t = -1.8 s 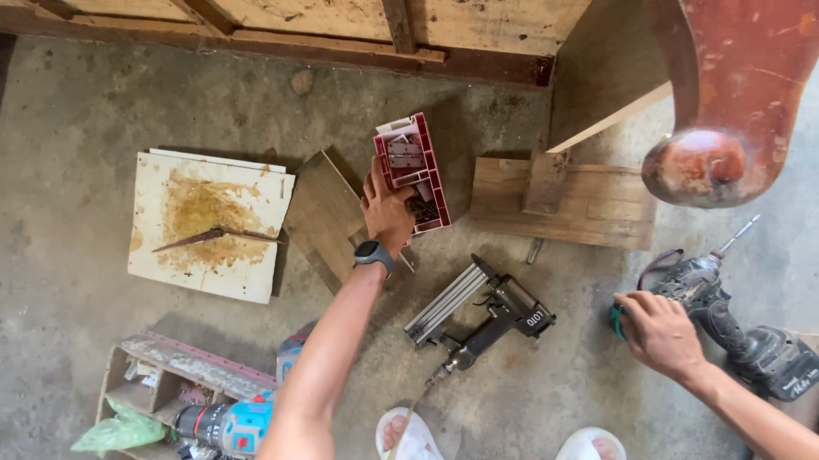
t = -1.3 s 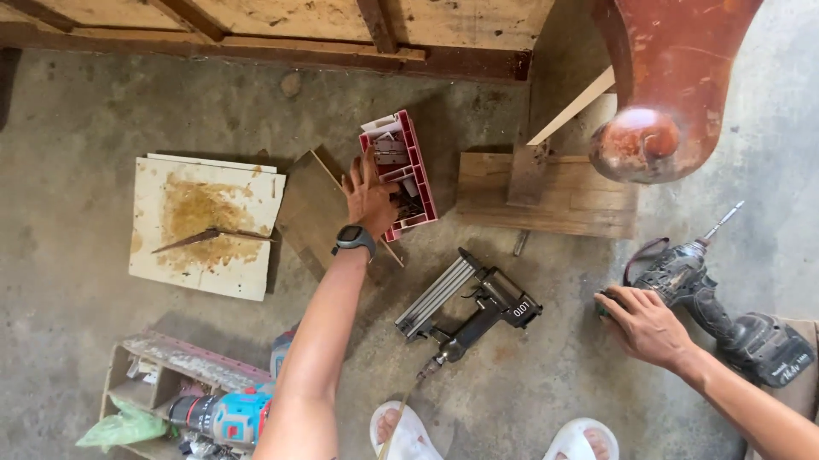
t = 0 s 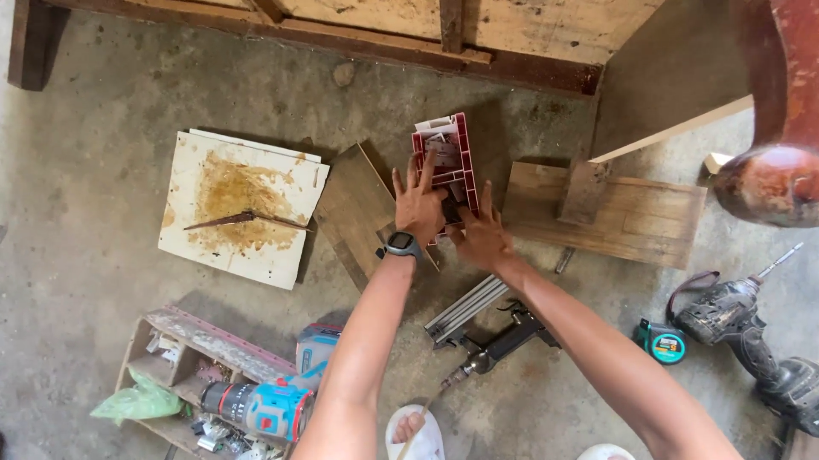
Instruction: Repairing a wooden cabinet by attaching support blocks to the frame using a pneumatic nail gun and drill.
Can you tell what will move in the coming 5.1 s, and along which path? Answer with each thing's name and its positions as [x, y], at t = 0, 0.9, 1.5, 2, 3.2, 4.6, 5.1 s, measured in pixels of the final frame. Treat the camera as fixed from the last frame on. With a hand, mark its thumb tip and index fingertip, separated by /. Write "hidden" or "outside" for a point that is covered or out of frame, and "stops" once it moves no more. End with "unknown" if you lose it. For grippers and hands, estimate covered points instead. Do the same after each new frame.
left hand: [437, 196]/[443, 207] [437, 197]/[444, 200] [440, 200]/[450, 207] [439, 200]/[450, 195] [440, 213]/[445, 207] [449, 207]/[460, 215] [462, 209]/[467, 203]
right hand: [446, 228]/[458, 210] [453, 216]/[457, 187] [454, 207]/[452, 179] [473, 218]/[460, 216] [456, 236]/[457, 226] [583, 254]/[566, 228] [579, 278]/[568, 251]

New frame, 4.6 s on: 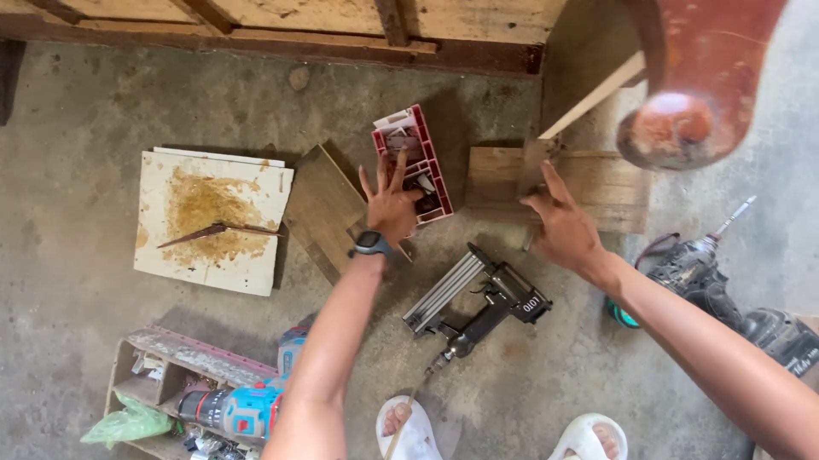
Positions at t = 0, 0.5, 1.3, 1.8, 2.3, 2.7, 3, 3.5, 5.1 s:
black cordless impact driver: [717, 296] [717, 296] [717, 296] [717, 296] [717, 296] [717, 296] [717, 296] [715, 305] [714, 322]
left hand: [412, 195]/[424, 202] [425, 196]/[429, 189] [431, 179]/[415, 157] [427, 192]/[428, 199] [416, 201]/[431, 200] [417, 195]/[432, 198] [422, 192]/[420, 194] [418, 173]/[418, 167] [356, 425]/[380, 405]
right hand: [543, 227]/[525, 203] [544, 251]/[532, 226] [548, 258]/[534, 232] [549, 260]/[534, 234] [696, 257]/[686, 219] [774, 376]/[771, 332] [749, 393]/[758, 341] [667, 310]/[714, 247] [682, 304]/[743, 266]

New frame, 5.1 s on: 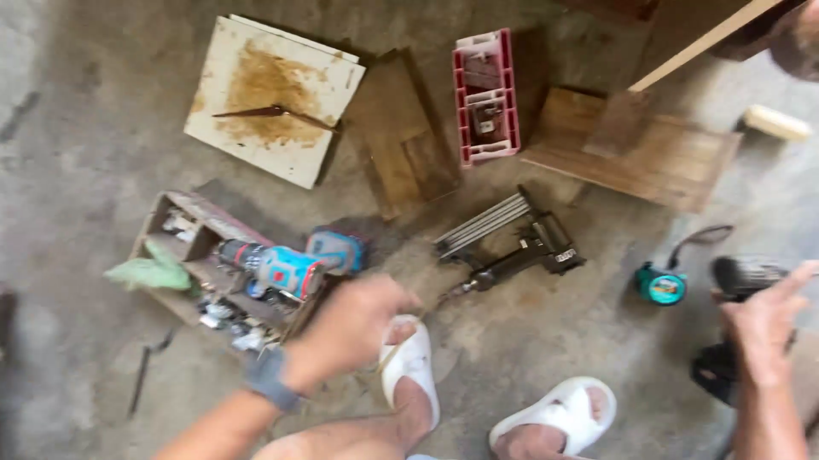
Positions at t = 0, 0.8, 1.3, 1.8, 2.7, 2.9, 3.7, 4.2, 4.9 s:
black cordless impact driver: [742, 319] [722, 318] stops
black pneumatic nail gun: [512, 245] [466, 273] [432, 279] [437, 278] [705, 203] [758, 138] outside outside outside
dark plank with pale edge: [691, 32] [691, 32] outside [712, 12] stops
left hand: [389, 311]/[414, 300] [457, 311]/[447, 285] [423, 316]/[416, 293] [431, 321]/[422, 297] outside outside outside outside outside
right hand: [712, 299]/[789, 273] [732, 115]/[775, 122] [795, 27]/outside [643, 217]/[679, 211] [717, 193]/[706, 202] [733, 141]/[736, 158] outside [747, 3]/outside [768, 0]/outside

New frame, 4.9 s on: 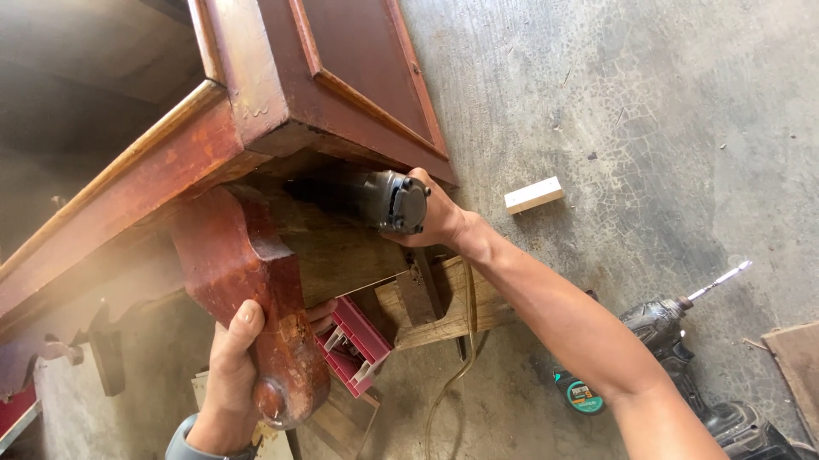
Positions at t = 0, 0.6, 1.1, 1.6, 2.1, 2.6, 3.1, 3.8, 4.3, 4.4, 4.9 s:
black pneumatic nail gun: [377, 201] [380, 209] [383, 204] [384, 202] [388, 202] [388, 195] [516, 362] [541, 413] [528, 416] [528, 424] [527, 423]
dark plank with pale edge: [346, 259] [346, 259] [346, 259] [346, 259] [346, 259] [346, 259] [346, 259] hidden hidden hidden [335, 240]
left hand: [257, 306]/[282, 267] [258, 308]/[282, 261] [260, 309]/[285, 259] [260, 310]/[284, 263] [261, 311]/[289, 263] [268, 295]/[282, 268] [231, 287]/[285, 285] [261, 290]/[196, 294] [291, 370]/[200, 287] [295, 297]/[208, 288] [335, 283]/[293, 253]
right hand: [376, 226]/[368, 208] [376, 226]/[372, 207] [379, 220]/[378, 200] [380, 216]/[382, 196] [382, 213]/[388, 194] [374, 216]/[383, 196] [509, 361]/[512, 380] [548, 411]/[549, 417] [536, 417]/[539, 406] [535, 420]/[539, 408] [452, 392]/[479, 312]

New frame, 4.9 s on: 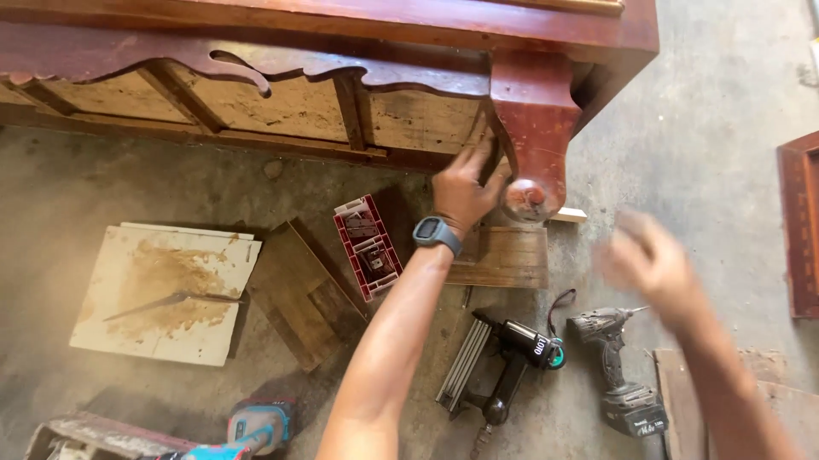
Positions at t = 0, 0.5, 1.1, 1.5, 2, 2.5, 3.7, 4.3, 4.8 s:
dark plank with pale edge: [486, 147] [475, 145] [477, 146] [488, 135] [493, 154] [494, 138] [487, 142] [500, 130] [492, 134]
left hand: [510, 165]/[495, 129] [513, 164]/[507, 130] [525, 164]/[509, 130] [526, 164]/[498, 127] [482, 182]/[463, 164] [523, 174]/[493, 175] [521, 165]/[503, 140] [527, 157]/[499, 174] [519, 161]/[502, 162]
right hand: [602, 246]/[607, 220] [532, 119]/[539, 135] [541, 123]/[539, 131] [555, 120]/[540, 132] [572, 273]/[560, 263] [507, 415]/[542, 424] [582, 233]/[563, 272] [557, 142]/[545, 166] unknown

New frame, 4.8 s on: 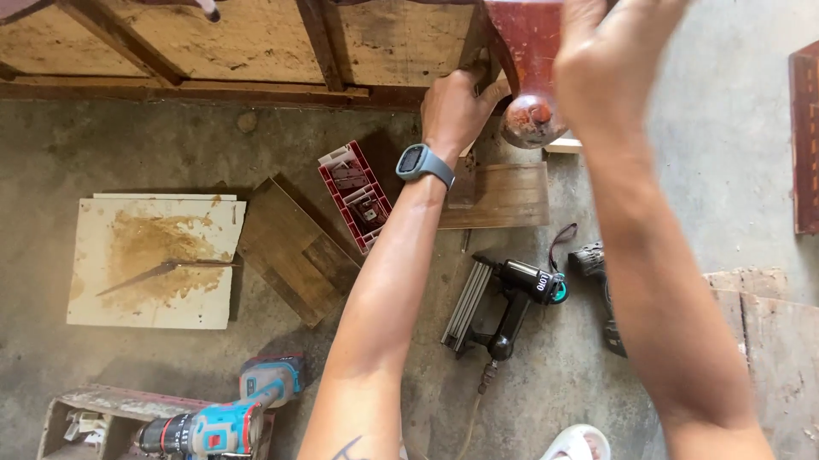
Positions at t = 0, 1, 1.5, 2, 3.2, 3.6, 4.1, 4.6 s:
dark plank with pale edge: [481, 57] [474, 62] [475, 57] [477, 58] [459, 107] stops
left hand: [513, 82]/[493, 87] [508, 88]/[493, 78] [511, 80]/[495, 76] [511, 83]/[498, 73] [479, 194]/[444, 201] [467, 200]/[447, 206] [463, 204]/[439, 212] [427, 233]/[428, 229]

